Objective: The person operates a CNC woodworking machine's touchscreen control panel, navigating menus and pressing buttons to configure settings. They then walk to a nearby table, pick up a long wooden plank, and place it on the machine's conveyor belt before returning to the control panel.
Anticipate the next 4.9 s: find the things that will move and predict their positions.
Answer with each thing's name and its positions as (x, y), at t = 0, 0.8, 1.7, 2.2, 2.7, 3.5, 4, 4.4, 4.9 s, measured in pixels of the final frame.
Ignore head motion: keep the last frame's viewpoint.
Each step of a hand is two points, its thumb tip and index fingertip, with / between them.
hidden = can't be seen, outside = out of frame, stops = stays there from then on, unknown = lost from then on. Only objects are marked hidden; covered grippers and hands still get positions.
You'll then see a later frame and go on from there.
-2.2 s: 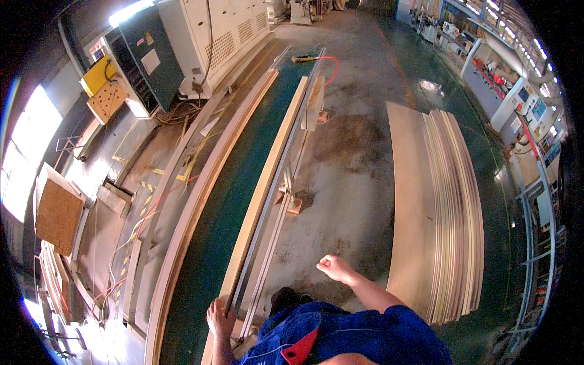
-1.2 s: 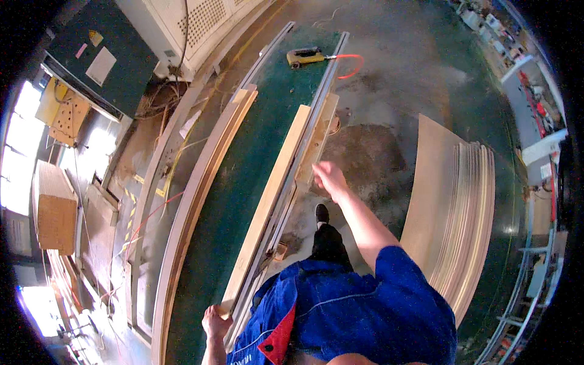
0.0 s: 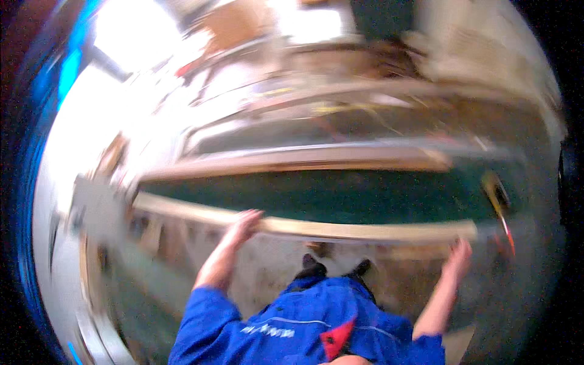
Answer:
long pale wooden plank: (297, 227) (195, 166) (195, 166) (195, 166) hidden hidden hidden hidden hidden
left hand: (260, 228)/(262, 213) (252, 338)/(249, 335) (216, 338)/(221, 340) (154, 324)/(156, 326) (147, 318)/(150, 320) (102, 296)/(102, 297) (117, 291)/(119, 292) (102, 278)/(103, 279) (98, 272)/(99, 273)
right hand: (462, 239)/(461, 237) (174, 300)/(163, 283) (154, 273)/(153, 269) (157, 257)/(158, 255) (134, 266)/(136, 266) (105, 246)/(105, 245) (77, 254)/(76, 253) (71, 251)/(69, 249) (70, 242)/(68, 240)

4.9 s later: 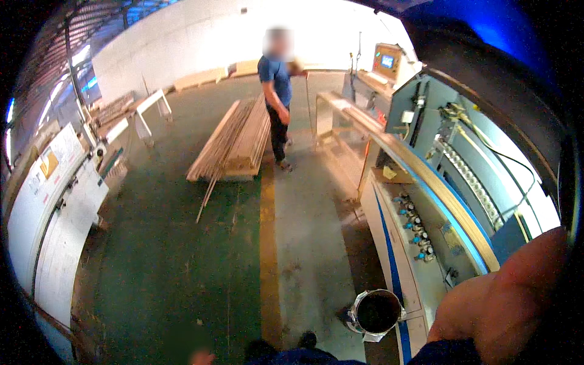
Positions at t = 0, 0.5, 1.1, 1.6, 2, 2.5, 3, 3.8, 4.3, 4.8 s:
touchscreen control panel box: (388, 62) (388, 62) (388, 62) (388, 62) (388, 62) (407, 54) (401, 50) (409, 57) stops
left hand: (210, 344)/(207, 341) (227, 249)/(226, 252) (255, 122)/(253, 124) (284, 109)/(283, 109) (284, 109)/(283, 110) (320, 89)/(319, 90) (327, 88)/(327, 89) (340, 85)/(342, 86) (346, 88)/(348, 89) (341, 87)/(344, 87)
right hand: (441, 273)/(496, 218) (338, 203)/(344, 197) (343, 197)/(342, 201) (368, 99)/(372, 100) (405, 77)/(414, 79) (416, 75)/(420, 77) (396, 68)/(401, 65) (385, 73)/(388, 69) (407, 89)/(410, 82) (428, 99)/(432, 106)

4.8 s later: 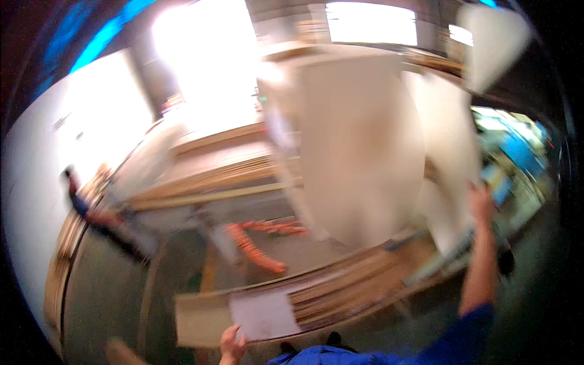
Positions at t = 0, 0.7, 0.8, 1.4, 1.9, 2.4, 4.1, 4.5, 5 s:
left hand: (242, 338)/(237, 329) (237, 331)/(223, 321) stops
right hand: (467, 184)/(474, 185) (478, 181)/(488, 182) (478, 183)/(488, 187) (477, 188)/(490, 195) (479, 187)/(488, 196) (479, 187)/(489, 197) (478, 186)/(488, 195) (481, 186)/(491, 189) (469, 183)/(478, 193)

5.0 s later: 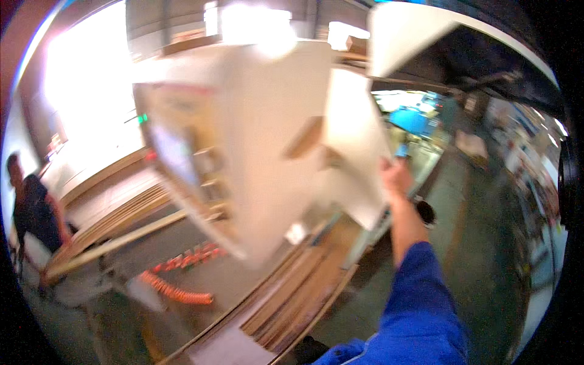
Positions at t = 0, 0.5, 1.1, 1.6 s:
left hand: outside (353, 349)/(334, 331) (378, 309)/(367, 307) (424, 257)/(417, 254)
right hand: (385, 159)/(395, 165) (349, 279)/(346, 256) (479, 335)/(468, 335) (514, 282)/(507, 277)

